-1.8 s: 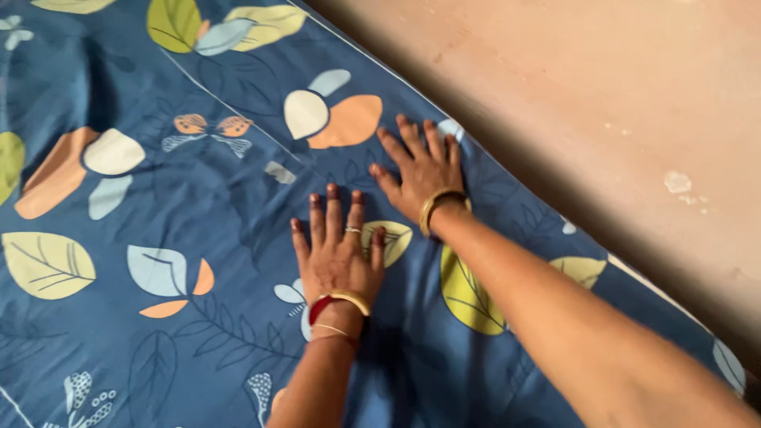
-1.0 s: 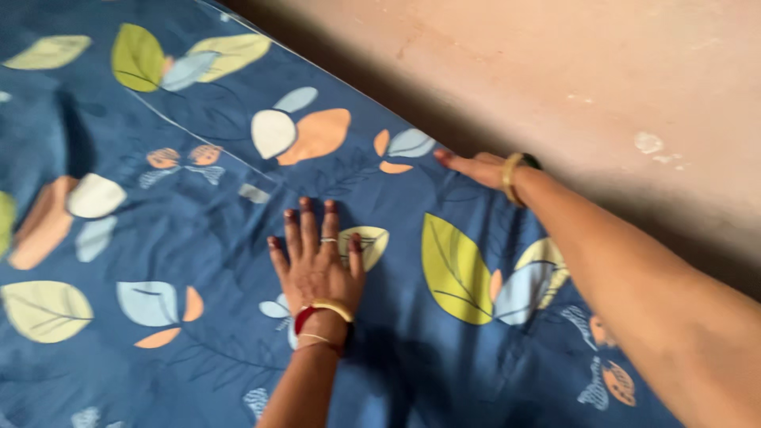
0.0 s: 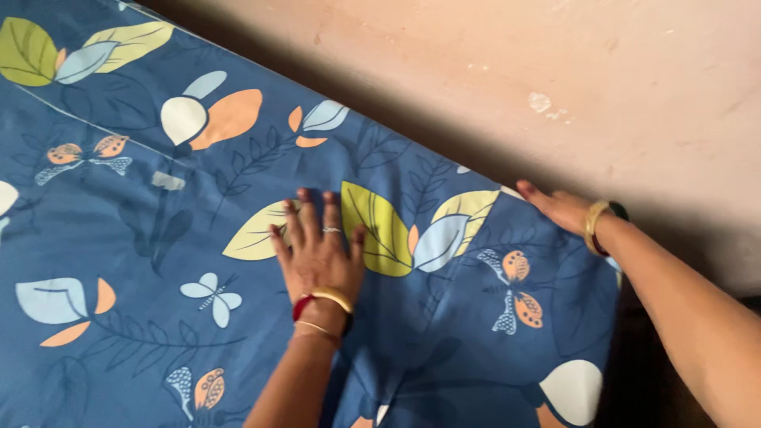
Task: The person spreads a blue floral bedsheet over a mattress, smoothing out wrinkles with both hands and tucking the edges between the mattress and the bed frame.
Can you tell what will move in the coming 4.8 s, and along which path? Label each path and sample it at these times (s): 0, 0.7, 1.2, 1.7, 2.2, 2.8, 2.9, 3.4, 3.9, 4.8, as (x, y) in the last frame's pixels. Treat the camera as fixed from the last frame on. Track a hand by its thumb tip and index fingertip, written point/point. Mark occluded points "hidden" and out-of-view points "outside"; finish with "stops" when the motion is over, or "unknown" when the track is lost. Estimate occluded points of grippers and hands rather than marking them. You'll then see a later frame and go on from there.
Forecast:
blue floral bedsheet: (256, 232) (76, 319) outside (21, 415) (111, 383) (149, 354) (137, 362) outside outside outside
left hand: (359, 226)/(324, 193) (259, 317)/(211, 285) outside outside/(127, 423) (238, 419)/(199, 374) (274, 395)/(231, 346) (203, 420)/(154, 379) outside outside outside
right hand: (526, 189)/(539, 222) (423, 289)/(436, 247) outside/(197, 376) outside/(205, 381) (255, 417)/(231, 371) (317, 381)/(328, 325) (256, 418)/(263, 357) outside outside outside

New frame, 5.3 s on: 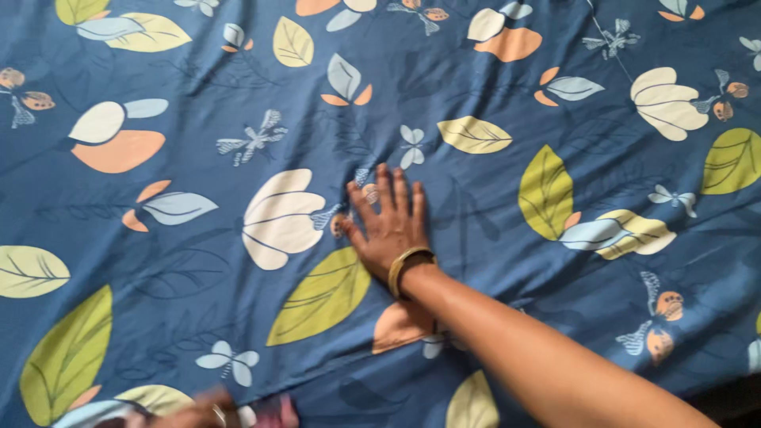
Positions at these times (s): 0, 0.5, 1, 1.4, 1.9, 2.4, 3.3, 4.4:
blue floral bedsheet: (380, 208) (254, 243) (162, 272) (117, 291) (31, 305) outside outside outside
left hand: (167, 355)/(158, 319) (99, 364)/(87, 329) (9, 383)/outside outside outside outside outside outside
right hand: (345, 219)/(353, 178) (174, 271)/(179, 223) (31, 349)/(28, 294) outside outside outside outside outside

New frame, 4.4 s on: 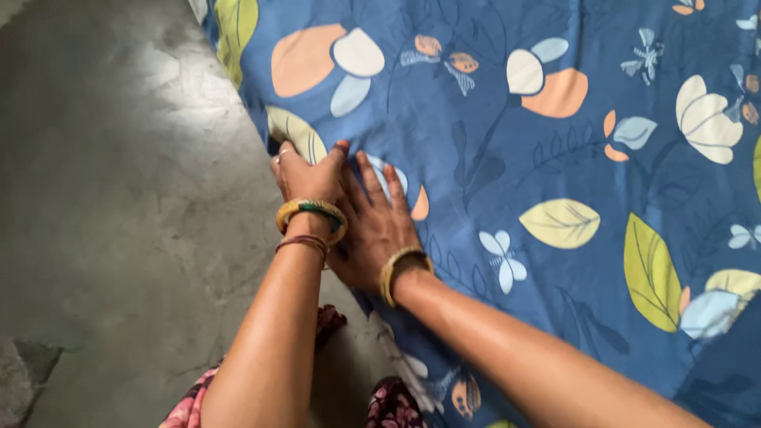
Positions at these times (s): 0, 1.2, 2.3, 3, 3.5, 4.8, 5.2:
blue floral bedsheet: (535, 184) (448, 104) outside outside outside outside outside
left hand: (343, 143)/(286, 143) (265, 23)/(223, 8) outside outside outside outside outside
right hand: (322, 246)/(327, 169) (267, 90)/(271, 21) outside outside outside outside outside

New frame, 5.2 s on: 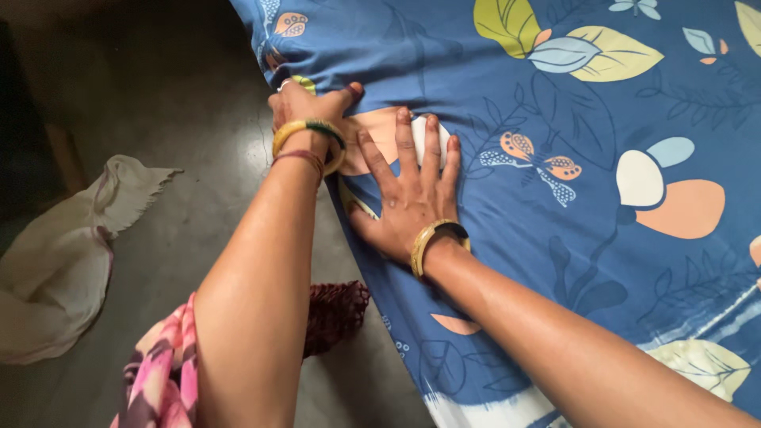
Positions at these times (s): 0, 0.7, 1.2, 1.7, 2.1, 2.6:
blue floral bedsheet: (535, 190) (528, 86) (479, 33) outside outside outside
left hand: (361, 91)/(299, 90) (326, 26)/(275, 46) outside outside outside outside
right hand: (351, 206)/(362, 128) (355, 200)/(364, 116) (292, 83)/(309, 1) (282, 63)/outside (272, 22)/outside outside

